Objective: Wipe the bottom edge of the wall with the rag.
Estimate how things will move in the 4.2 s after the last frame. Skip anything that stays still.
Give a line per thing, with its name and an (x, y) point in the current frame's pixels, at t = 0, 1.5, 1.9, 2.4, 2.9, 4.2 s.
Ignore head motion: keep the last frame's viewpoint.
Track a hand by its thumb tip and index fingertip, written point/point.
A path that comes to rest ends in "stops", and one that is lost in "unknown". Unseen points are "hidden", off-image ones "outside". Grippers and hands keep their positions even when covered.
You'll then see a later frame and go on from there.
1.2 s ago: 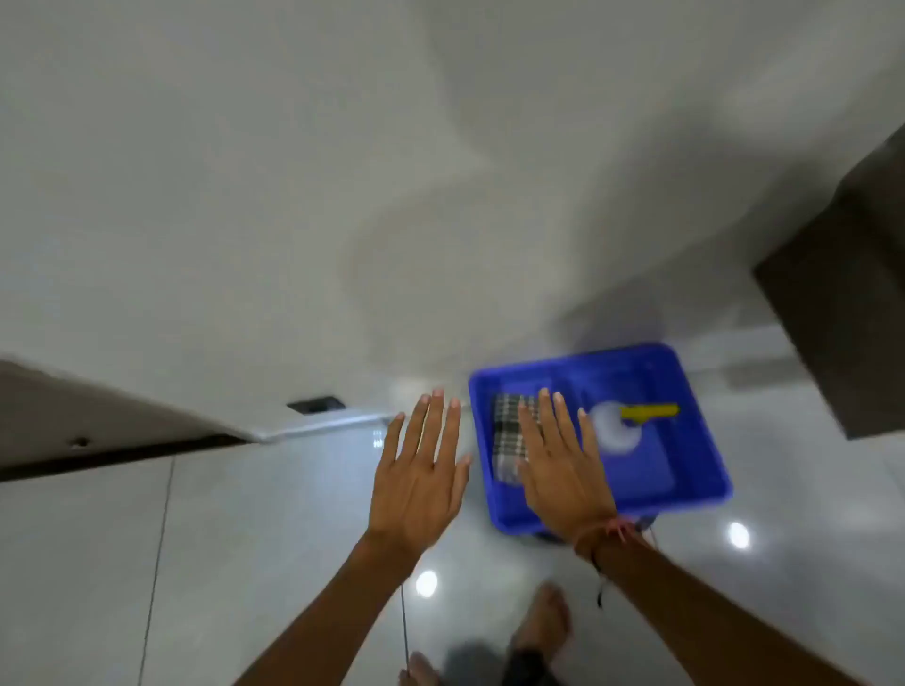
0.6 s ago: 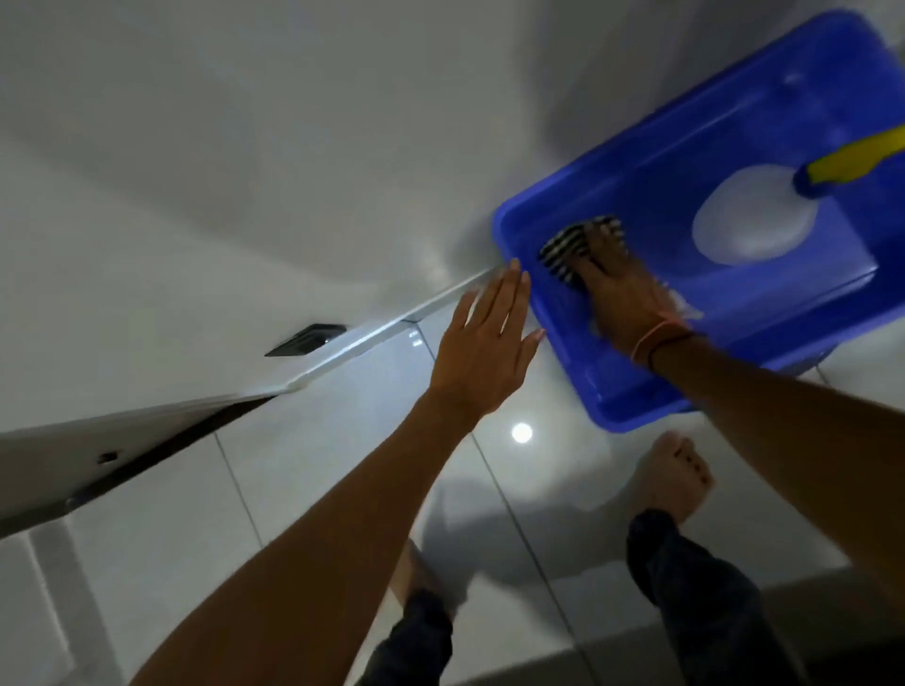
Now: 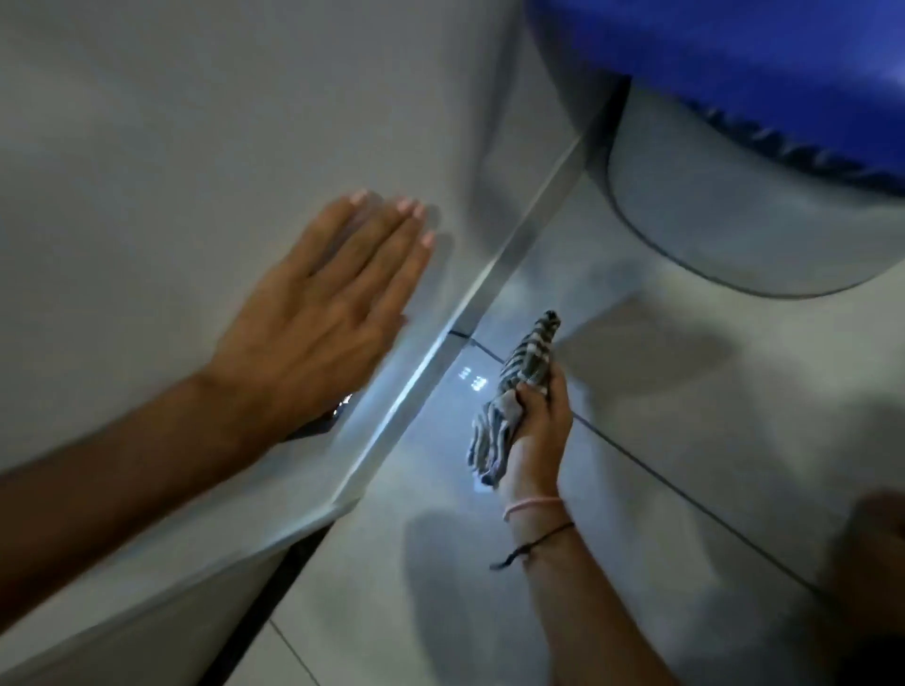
checkered rag: (509, 400) (476, 315) (514, 266) (355, 512) (330, 544) (417, 425)
left hand: (392, 299)/(407, 209) (399, 286)/(433, 206) (371, 360)/(327, 287) (264, 462)/(200, 442) (275, 460)/(210, 438) (401, 377)/(303, 286)
right hand: (514, 397)/(526, 350) (470, 287)/(498, 271) (517, 219)/(544, 208) (318, 536)/(348, 479) (289, 579)/(332, 505) (415, 442)/(416, 387)

